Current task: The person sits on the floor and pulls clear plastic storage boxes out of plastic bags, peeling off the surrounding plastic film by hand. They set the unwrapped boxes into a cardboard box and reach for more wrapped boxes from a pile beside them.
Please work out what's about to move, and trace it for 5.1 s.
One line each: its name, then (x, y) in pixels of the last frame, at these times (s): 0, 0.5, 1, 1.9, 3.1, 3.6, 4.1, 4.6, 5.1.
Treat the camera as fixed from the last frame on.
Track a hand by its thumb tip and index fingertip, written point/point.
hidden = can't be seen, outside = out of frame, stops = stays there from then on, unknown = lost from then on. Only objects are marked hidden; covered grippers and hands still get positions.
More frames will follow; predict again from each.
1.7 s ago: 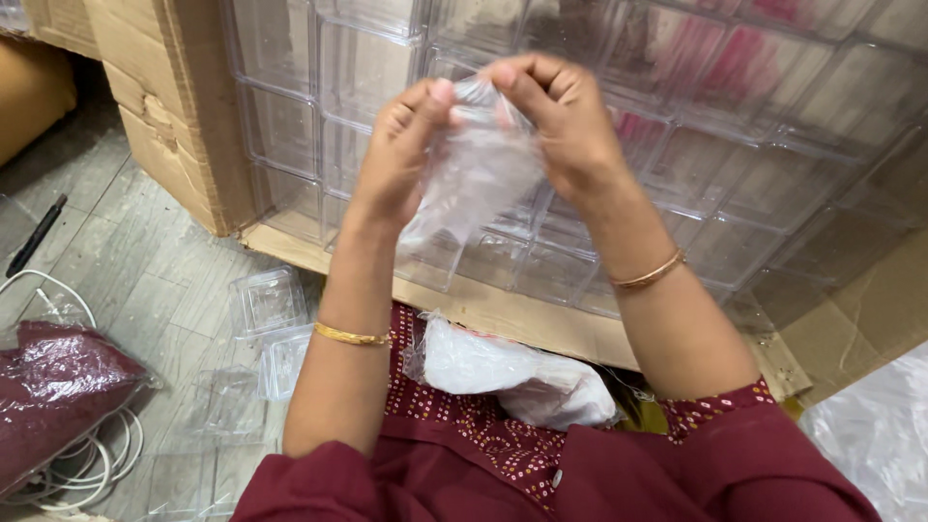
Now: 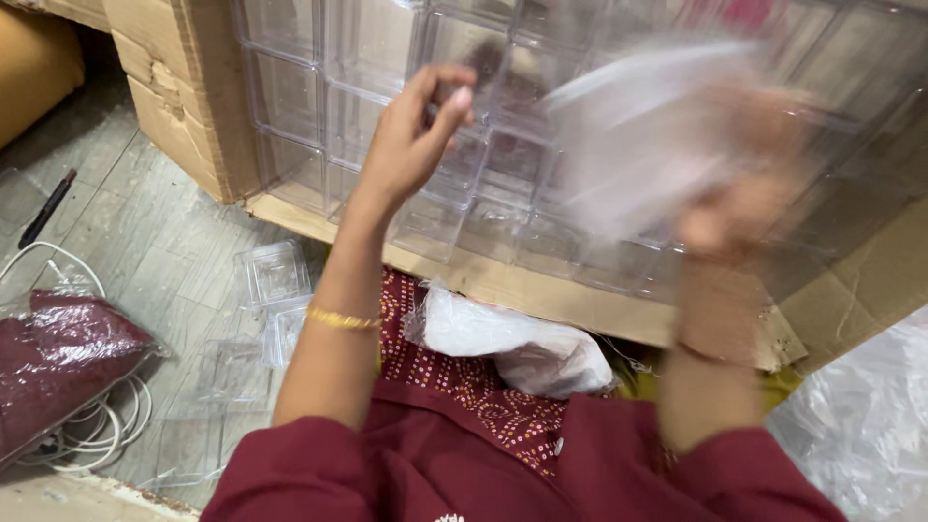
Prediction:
packet of folded white plastic bags: (510, 342) (510, 342) (532, 343) (552, 324) (542, 345) (540, 313) stops
bunch of thin translucent plastic bags: hidden hidden hidden hidden (509, 281) (499, 201) (507, 180) (503, 170) (481, 173)
left hand: (466, 103)/(469, 91) (425, 293)/(420, 279) (446, 323)/(451, 291) (518, 294)/(523, 274) (485, 214)/(478, 208) (450, 125)/(455, 89) (477, 109)/(485, 93) (466, 84)/(464, 80) (413, 49)/(436, 83)

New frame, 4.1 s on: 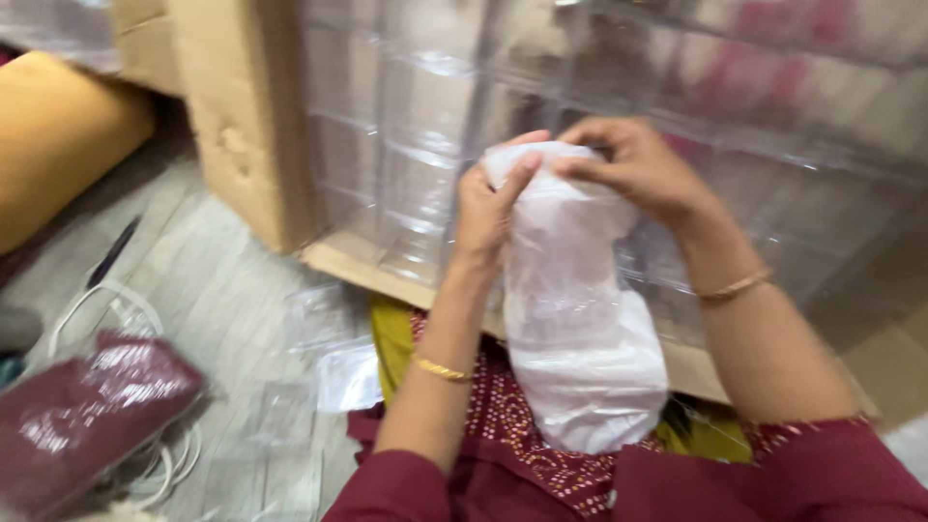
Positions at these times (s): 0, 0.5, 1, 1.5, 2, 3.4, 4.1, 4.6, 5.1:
bunch of thin translucent plastic bags: (563, 232) (556, 220) (541, 229) (465, 157) (390, 86) (463, 266) (477, 291) (399, 248) (323, 122)
thin clear plastic bag: hidden hidden (548, 184) (533, 98) (517, 14) hidden hidden hidden hidden
thin clear plastic bag: hidden hidden hidden hidden hidden hidden hidden (474, 179) (473, 75)
left hand: (535, 165)/(540, 147) (522, 139)/(518, 134) (477, 112)/(496, 141) unknown
right hand: (564, 171)/(559, 160) (566, 136)/(556, 131) (616, 114)/(617, 139) unknown

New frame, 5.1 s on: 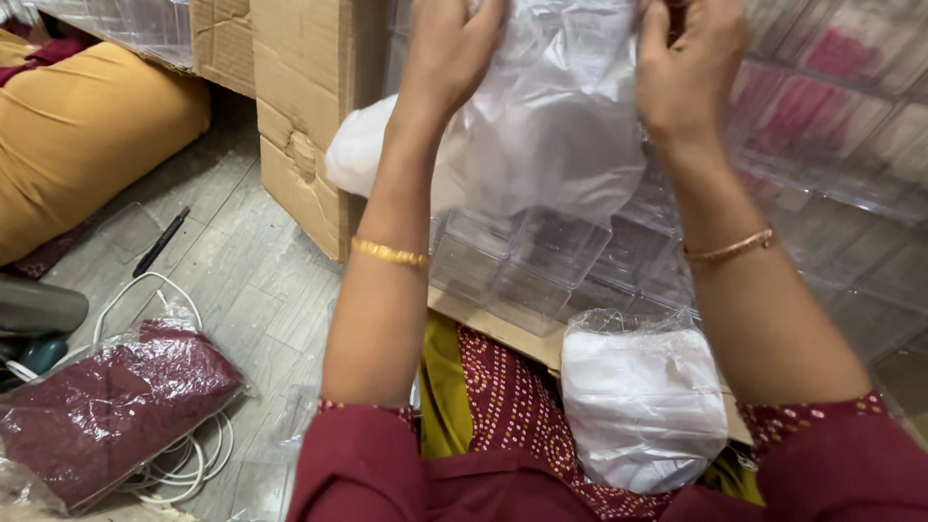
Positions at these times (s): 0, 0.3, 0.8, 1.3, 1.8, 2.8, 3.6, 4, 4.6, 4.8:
bunch of thin translucent plastic bags: (406, 152) (408, 229) (477, 290) (485, 323) (490, 323) (491, 296) (489, 296) (498, 294) (499, 283) (513, 278)
thin clear plastic bag: (558, 116) (534, 159) (563, 305) outside hidden hidden hidden hidden hidden hidden
left hand: outside/(492, 16) (485, 91)/(491, 88) (562, 155)/(552, 158) (493, 203)/(518, 212) (481, 197)/(509, 208) (460, 163)/(496, 175) (464, 164)/(503, 174) (463, 163)/(502, 174) (463, 153)/(506, 163) (482, 151)/(524, 160)
right hand: (647, 10)/(645, 10) (588, 77)/(584, 75) (648, 230)/(574, 222) outside outside/(678, 425) (707, 444)/(538, 309) (752, 277)/(584, 218) unknown

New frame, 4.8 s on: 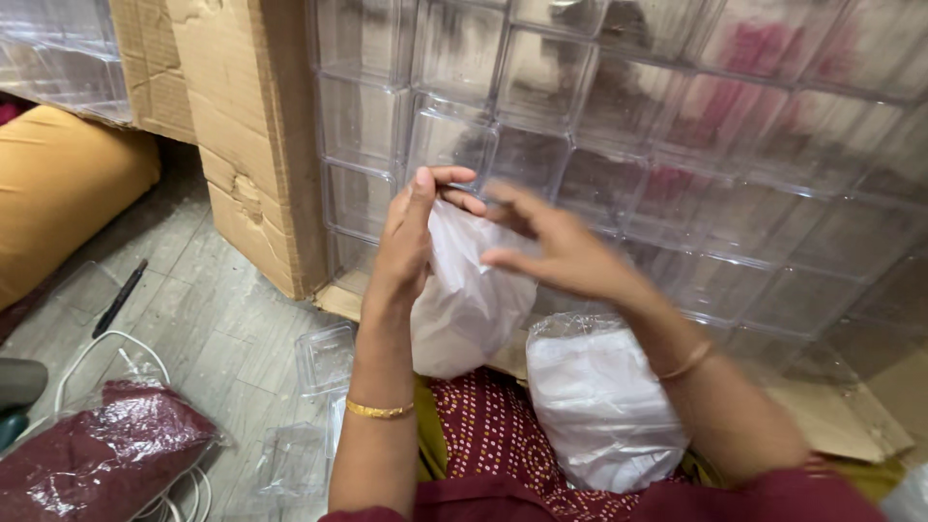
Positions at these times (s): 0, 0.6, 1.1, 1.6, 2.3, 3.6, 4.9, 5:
bunch of thin translucent plastic bags: (467, 290) (476, 284) (463, 315) (350, 243) (470, 303) (480, 276) (479, 318) (469, 321)
thin clear plastic bag: hidden hidden (499, 273) (488, 159) (555, 231) hidden hidden hidden
left hand: (418, 171)/(463, 174) (459, 196)/(444, 194) (451, 205)/(462, 232) (422, 124)/(406, 118) (466, 209)/(477, 198) (462, 211)/(455, 199) (498, 221)/(482, 214) (490, 217)/(483, 199)
right hand: (491, 249)/(492, 189) (504, 208)/(493, 198) (518, 177)/(501, 195) (530, 98)/(517, 96) (558, 200)/(549, 188) (778, 216)/(775, 213) (589, 218)/(586, 214) (579, 212)/(575, 208)

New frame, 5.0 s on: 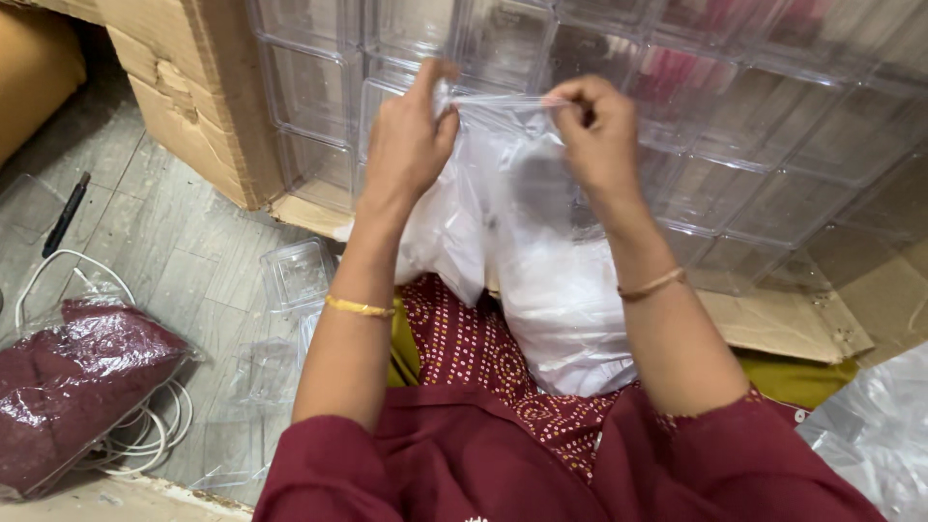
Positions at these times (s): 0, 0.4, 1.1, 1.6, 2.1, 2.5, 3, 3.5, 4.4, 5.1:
bunch of thin translucent plastic bags: (438, 232) (438, 243) (408, 232) (425, 236) (441, 238) (443, 246) (434, 260) (426, 252) (409, 262) (429, 271)
thin clear plastic bag: (515, 171) (502, 188) (436, 136) hidden hidden hidden hidden hidden hidden hidden
thin clear plastic bag: hidden hidden hidden hidden hidden hidden (459, 215) (447, 203) (467, 214) (475, 270)
left hand: (458, 117)/(451, 96) (437, 128)/(449, 101) (401, 70)/(405, 65) (410, 105)/(417, 93) (452, 126)/(464, 127) (447, 142)/(449, 134) (430, 138)/(437, 150) (416, 135)/(428, 149) (398, 123)/(397, 115) (487, 137)/(492, 135)
right hand: (555, 111)/(552, 107) (549, 155)/(543, 108) (492, 62)/(446, 62) unknown

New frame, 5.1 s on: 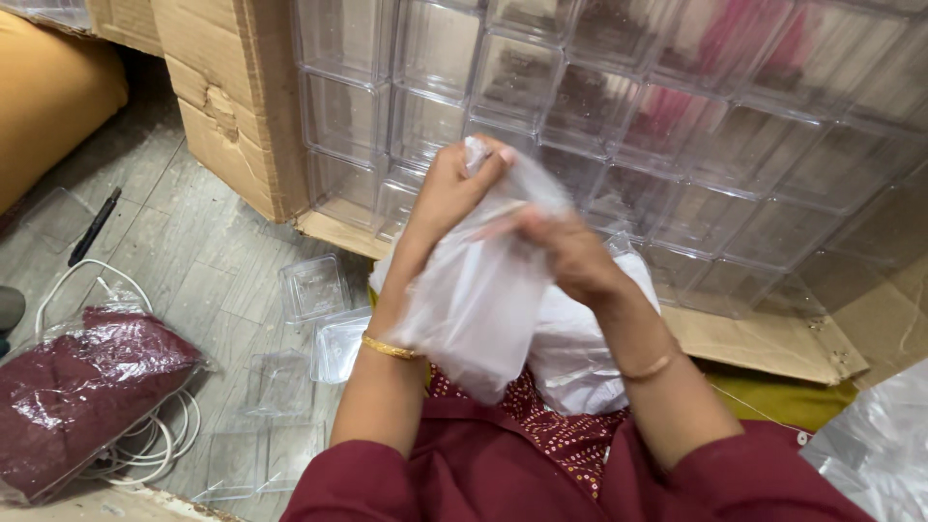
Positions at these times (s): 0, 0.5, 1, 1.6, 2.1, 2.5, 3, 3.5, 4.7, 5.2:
bunch of thin translucent plastic bags: (442, 283) (455, 268) (457, 285) (496, 309) (459, 338) (435, 324) (504, 249) (534, 256) (407, 294) (403, 301)
thin clear plastic bag: (486, 283) (882, 398) hidden hidden hidden hidden hidden hidden hidden hidden
thin clear plastic bag: hidden hidden hidden hidden (506, 313) (479, 298) (640, 248) (646, 342) hidden hidden
left hand: (501, 159)/(505, 158) (453, 154)/(462, 154) (473, 172)/(485, 172) (520, 207)/(528, 204) (450, 247)/(451, 261) (433, 232)/(439, 205) (629, 169)/(640, 162) (707, 215)/(704, 220) (355, 201)/(295, 167) (389, 206)/(306, 165)
right hand: (544, 222)/(517, 213) (904, 265)/(906, 255) (898, 242)/outside (558, 229)/(549, 222) (587, 271)/(572, 287) (510, 240)/(495, 208) (728, 203)/(730, 187) (733, 306)/(665, 287) unknown

